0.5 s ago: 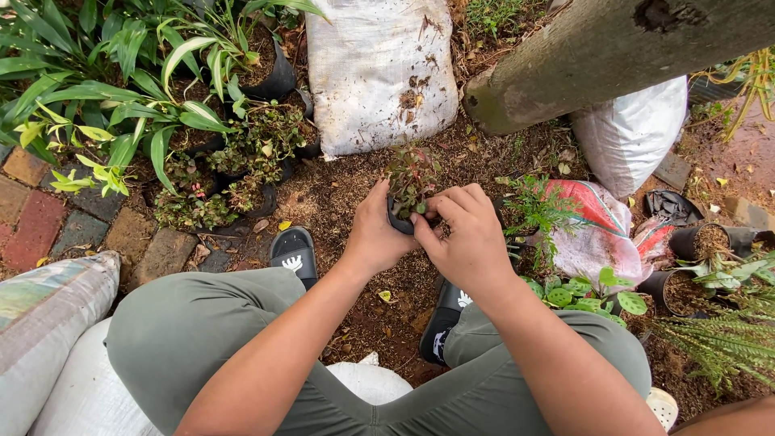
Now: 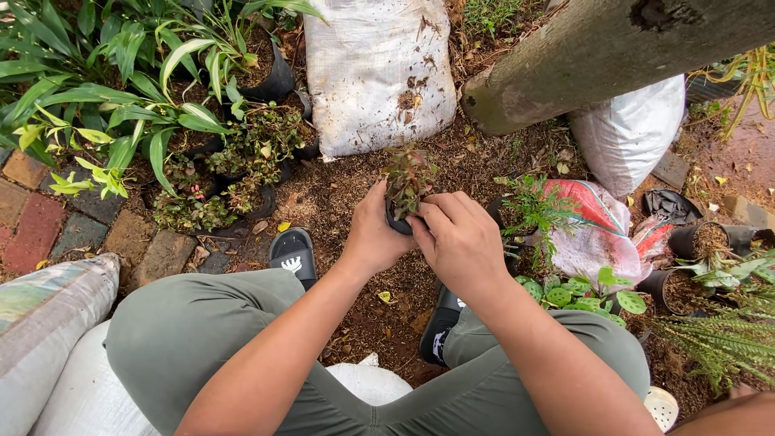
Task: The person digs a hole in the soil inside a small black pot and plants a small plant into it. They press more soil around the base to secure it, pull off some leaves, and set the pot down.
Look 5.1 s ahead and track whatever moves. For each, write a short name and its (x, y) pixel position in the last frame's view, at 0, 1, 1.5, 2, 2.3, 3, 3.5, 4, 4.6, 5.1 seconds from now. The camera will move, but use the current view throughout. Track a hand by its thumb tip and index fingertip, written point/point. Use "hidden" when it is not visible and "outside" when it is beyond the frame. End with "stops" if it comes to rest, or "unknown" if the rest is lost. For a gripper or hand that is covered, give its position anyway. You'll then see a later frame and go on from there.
small black pot with reddish-green plant: (404, 203) (396, 198) (416, 202) (423, 206) (428, 212) (422, 213) (407, 195) (417, 194) (416, 195) (424, 190)
left hand: (423, 228)/(409, 186) (426, 223)/(398, 181) (440, 238)/(422, 185) (448, 241)/(420, 178) (445, 242)/(422, 177) (438, 241)/(415, 180) (433, 225)/(403, 167) (399, 201)/(402, 163) (402, 189)/(393, 175) (396, 189)/(395, 172)
right hand: (413, 223)/(421, 210) (430, 221)/(433, 210) (426, 232)/(434, 166) (438, 216)/(438, 194) (433, 228)/(435, 204) (445, 228)/(432, 207) (430, 211)/(438, 165) (452, 200)/(435, 174) (431, 202)/(421, 186) (441, 199)/(429, 189)

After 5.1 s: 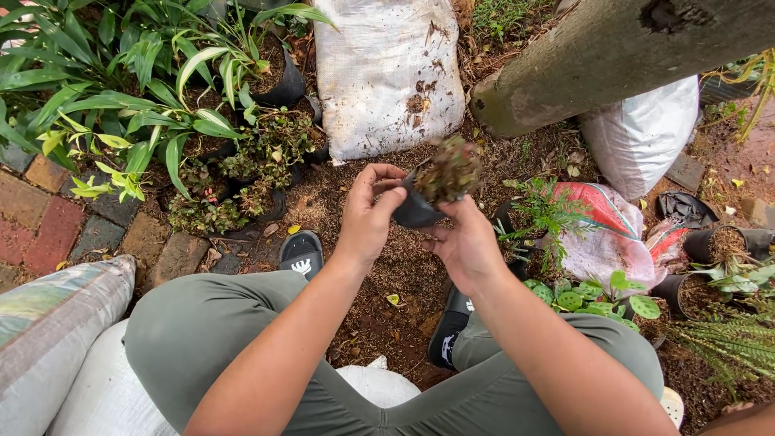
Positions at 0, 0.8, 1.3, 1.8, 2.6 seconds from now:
small black pot with reddish-green plant: (430, 193) (422, 199) (426, 202) (412, 200) (431, 192)
left hand: (402, 192)/(401, 176) (409, 194)/(404, 176) (407, 202)/(406, 180) (391, 189)/(400, 177) (401, 186)/(418, 160)
right hand: (446, 202)/(435, 192) (431, 211)/(430, 185) (439, 208)/(435, 182) (434, 206)/(427, 179) (491, 204)/(488, 189)

